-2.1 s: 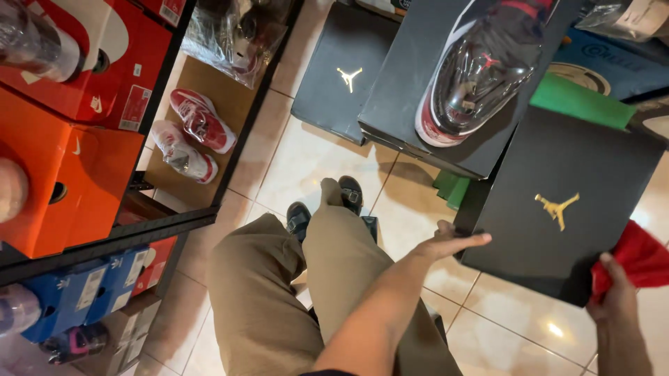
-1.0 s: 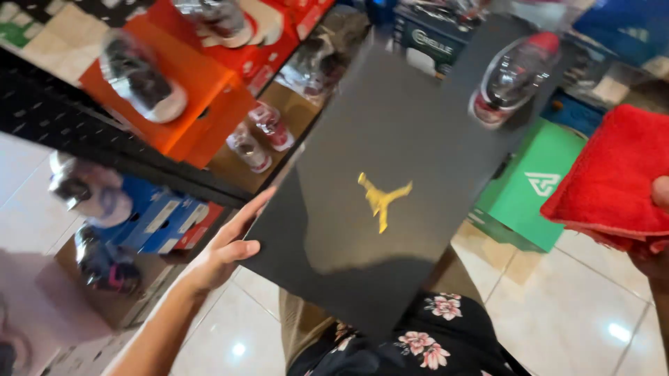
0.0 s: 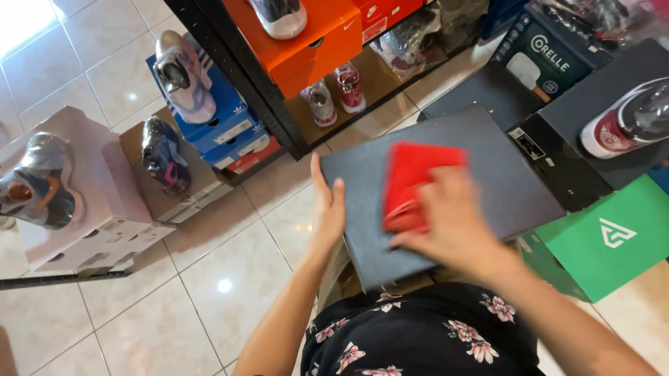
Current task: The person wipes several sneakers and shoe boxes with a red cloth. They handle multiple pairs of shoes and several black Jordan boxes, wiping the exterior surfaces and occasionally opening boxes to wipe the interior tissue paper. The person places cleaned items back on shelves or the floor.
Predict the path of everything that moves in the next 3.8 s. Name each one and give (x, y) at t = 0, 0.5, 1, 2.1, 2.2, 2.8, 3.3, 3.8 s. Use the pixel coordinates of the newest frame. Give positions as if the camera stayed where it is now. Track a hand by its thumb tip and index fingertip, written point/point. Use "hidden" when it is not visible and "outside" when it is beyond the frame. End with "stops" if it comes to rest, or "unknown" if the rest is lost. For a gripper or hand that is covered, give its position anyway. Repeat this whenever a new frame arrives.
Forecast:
black Jordan shoe box with gold logo: (439, 198) (420, 191) (436, 189) (435, 173) (435, 172) (447, 191) (466, 218) (454, 184)
red cloth: (420, 186) (462, 159) (386, 151) (376, 225) (378, 252) (398, 174) (459, 145) (527, 112)
left hand: (340, 180)/(315, 153) (340, 184)/(314, 168) (363, 249)/(345, 223) (347, 220)/(331, 193) (346, 219)/(330, 194) (400, 260)/(364, 214) (374, 237)/(382, 186) (361, 68)/(365, 37)
right hand: (394, 252)/(422, 202) (465, 216)/(479, 145) (381, 190)/(380, 154) (417, 258)/(377, 219) (427, 270)/(380, 231) (424, 195)/(407, 165) unknown

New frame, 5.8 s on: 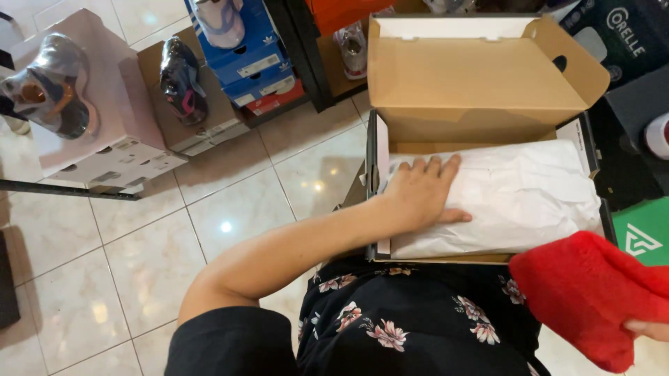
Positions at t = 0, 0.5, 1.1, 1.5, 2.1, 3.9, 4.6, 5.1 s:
black Jordan shoe box with gold logo: (483, 157) hidden hidden hidden (475, 161) hidden (484, 169) (470, 133)
red cloth: hidden hidden hidden hidden (577, 318) hidden (570, 331) (487, 338)
sneaker wrapped in white paper: (493, 198) (492, 199) (493, 177) (482, 190) (487, 193) (488, 192) (490, 198) (477, 190)
left hand: (464, 221)/(458, 161) (448, 239)/(476, 204) (449, 198)/(491, 171) (479, 171)/(480, 138) (431, 157)/(422, 159) (511, 180)/(498, 168) (472, 232)/(494, 161) (437, 210)/(468, 152)

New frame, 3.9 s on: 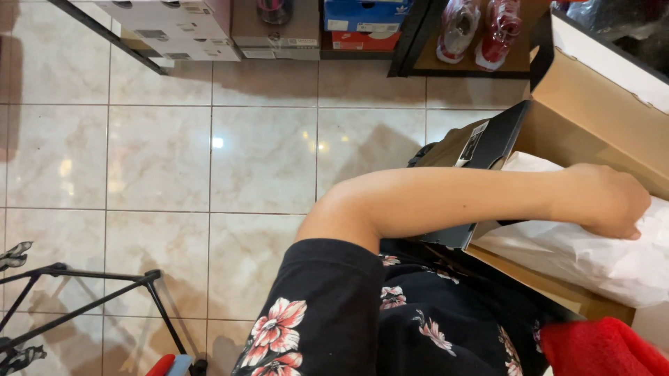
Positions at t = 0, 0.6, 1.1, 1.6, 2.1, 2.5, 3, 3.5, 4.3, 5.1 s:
black Jordan shoe box with gold logo: hidden (605, 212) outside stops
red cloth: hidden outside (549, 369) (591, 337) stops
sneaker wrapped in white paper: (585, 235) (595, 242) (587, 229) outside (639, 150) outside outside outside outside outside
left hand: (630, 235)/(615, 217) (555, 265)/(625, 209) (531, 229)/(599, 188) (564, 229)/(637, 160) (511, 199)/(539, 141) (557, 202)/(591, 124) outside (634, 139)/(627, 120) (664, 257)/(654, 147) (607, 181)/(592, 143)

